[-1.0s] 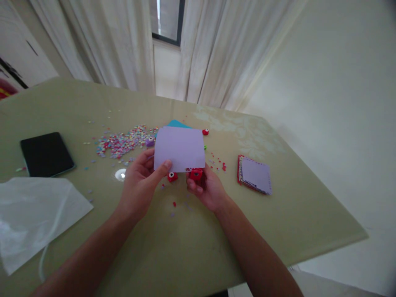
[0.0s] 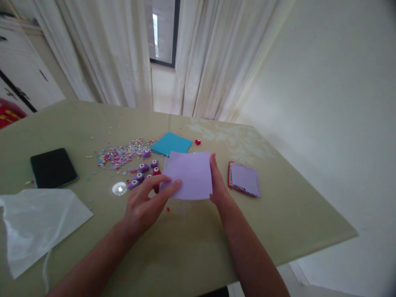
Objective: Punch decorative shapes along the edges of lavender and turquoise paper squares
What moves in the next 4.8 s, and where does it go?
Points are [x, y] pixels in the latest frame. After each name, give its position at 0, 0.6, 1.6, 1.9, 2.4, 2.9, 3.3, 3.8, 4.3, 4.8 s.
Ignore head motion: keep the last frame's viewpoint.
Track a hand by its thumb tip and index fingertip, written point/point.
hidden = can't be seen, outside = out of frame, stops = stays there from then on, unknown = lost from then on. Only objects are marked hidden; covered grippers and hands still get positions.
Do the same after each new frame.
lavender paper square: [188, 176] [187, 182] [187, 180] [187, 180] [186, 180] [184, 183] [183, 184] [182, 185] stops
left hand: [163, 187]/[180, 183] [168, 174]/[165, 168] [168, 170]/[166, 176] [169, 172]/[166, 171] [169, 174]/[164, 177] [168, 174]/[162, 177] [167, 174]/[161, 176] [167, 174]/[162, 177] [146, 162]/[141, 163] [159, 167]/[169, 172]
right hand: [209, 153]/[189, 168] [191, 167]/[194, 168] [188, 165]/[194, 158] [189, 166]/[195, 158] [187, 167]/[193, 159] [184, 170]/[190, 160] [184, 170]/[189, 161] [183, 171]/[188, 162] [180, 174]/[185, 164] [181, 176]/[186, 163]

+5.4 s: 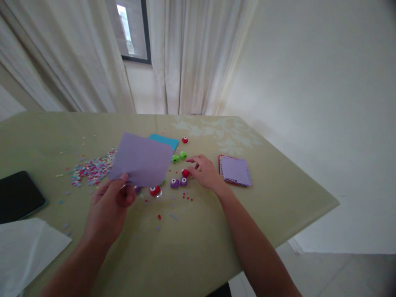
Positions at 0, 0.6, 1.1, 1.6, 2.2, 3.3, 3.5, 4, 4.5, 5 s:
lavender paper square: [142, 161] [137, 154] [129, 157] [139, 158] [135, 159] [142, 161] [146, 161] [145, 161] [149, 163] [152, 164]
green craft punch: [183, 155] [189, 153] [171, 176] [170, 177] [173, 177] [168, 177] [169, 177] [170, 174] [170, 179] [169, 180]
left hand: [134, 175]/[121, 189] [135, 173]/[128, 183] [146, 178]/[141, 180] [148, 176]/[145, 184] [145, 178]/[143, 188] [149, 180]/[147, 190] [150, 181]/[149, 193] [151, 180]/[150, 194] [153, 183]/[152, 194] [155, 182]/[153, 195]
right hand: [190, 164]/[187, 160] [185, 158]/[184, 150] [171, 171]/[167, 170] [160, 186]/[172, 173] [163, 180]/[169, 170] [164, 180]/[168, 177] [159, 183]/[168, 183] [164, 178]/[169, 177] [167, 177]/[168, 187] [167, 175]/[171, 186]

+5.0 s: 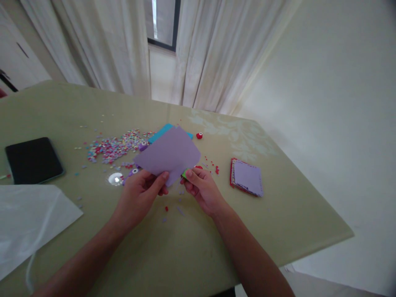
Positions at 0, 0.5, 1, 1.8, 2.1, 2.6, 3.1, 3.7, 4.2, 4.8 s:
lavender paper square: [169, 155] [169, 155] [171, 156] [171, 155] [171, 156] [167, 153] [160, 149] [161, 148] [160, 149] [150, 146]
green craft punch: [185, 175] [185, 175] [184, 175] [185, 175] [185, 175] [186, 174] [198, 165] hidden hidden hidden
green craft punch: hidden hidden hidden hidden hidden hidden hidden hidden [196, 165] [187, 168]
left hand: [169, 175]/[165, 187] [169, 175]/[164, 187] [169, 175]/[165, 186] [171, 175]/[166, 186] [171, 176]/[166, 186] [168, 173]/[164, 184] [162, 169]/[158, 180] [157, 163]/[157, 168] [154, 163]/[153, 171] [151, 162]/[145, 177]
right hand: [185, 170]/[184, 181] [185, 170]/[187, 181] [181, 173]/[182, 183] [180, 173]/[183, 184] [180, 172]/[184, 185] [183, 172]/[184, 182] [189, 167]/[195, 163] [190, 155]/[189, 151] [187, 163]/[194, 161] [184, 170]/[184, 162]

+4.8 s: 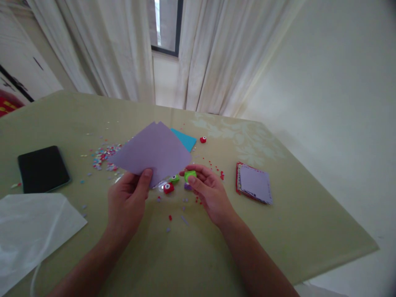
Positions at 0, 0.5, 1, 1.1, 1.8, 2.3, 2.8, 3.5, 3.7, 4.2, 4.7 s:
lavender paper square: [152, 153] [158, 157] [164, 162] [164, 163] [167, 163] [171, 164] [173, 164] [167, 160] [162, 156] stops
green craft punch: [190, 176] [184, 183] [185, 183] [183, 183] [182, 181] [184, 183] [186, 184] [180, 186] [180, 187] [221, 168] hidden
left hand: [153, 170]/[148, 185] [156, 174]/[152, 188] [156, 179]/[154, 189] [156, 180]/[153, 190] [161, 179]/[156, 194] [165, 180]/[159, 196] [166, 180]/[162, 195] [162, 177]/[159, 189] [160, 174]/[156, 188] [158, 173]/[154, 183] [157, 173]/[151, 186]
right hand: [187, 178]/[187, 169] [178, 189]/[182, 177] [185, 182]/[186, 177] [185, 181]/[186, 178] [181, 183]/[181, 183] [177, 186]/[180, 186] [177, 185]/[181, 187] [170, 194]/[177, 190] [170, 196]/[178, 184] [217, 170]/[216, 163] [209, 179]/[207, 171]

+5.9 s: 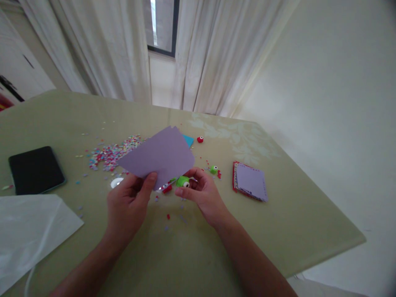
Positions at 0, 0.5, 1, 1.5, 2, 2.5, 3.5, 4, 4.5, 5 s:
lavender paper square: [160, 158] [165, 161] [170, 163] [173, 163] [172, 163] [173, 163] [173, 163] [172, 162] [169, 160] [160, 157]
left hand: [155, 176]/[150, 188] [157, 178]/[152, 190] [162, 179]/[157, 192] [165, 179]/[159, 193] [165, 178]/[159, 192] [165, 179]/[159, 193] [166, 179]/[160, 195] [165, 178]/[159, 192] [163, 176]/[158, 189] [157, 173]/[155, 185]
right hand: [173, 192]/[184, 178] [179, 182]/[181, 180] [181, 179]/[183, 183] [181, 178]/[184, 186] [179, 180]/[182, 185] [178, 179]/[183, 186] [178, 177]/[184, 186] [181, 175]/[185, 186] [177, 179]/[180, 186] [178, 179]/[176, 180]

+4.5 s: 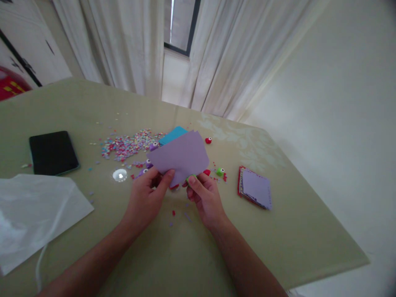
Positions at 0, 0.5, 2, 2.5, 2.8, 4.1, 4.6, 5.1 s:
lavender paper square: [181, 158] [172, 153] [166, 149] [173, 153] [175, 155] [184, 162] stops
green craft punch: [191, 180] [191, 179] [218, 180] stops
purple craft punch: hidden hidden [208, 174] [197, 178] stops
left hand: [173, 172]/[167, 185] [169, 169]/[164, 181] [162, 165]/[156, 175] [169, 168]/[162, 178] [170, 170]/[164, 180] [174, 175]/[169, 185] stops
right hand: [188, 177]/[188, 184] [189, 177]/[185, 177] [205, 178]/[206, 173] [189, 185]/[195, 173] [187, 188]/[194, 178] [195, 176]/[194, 185] stops

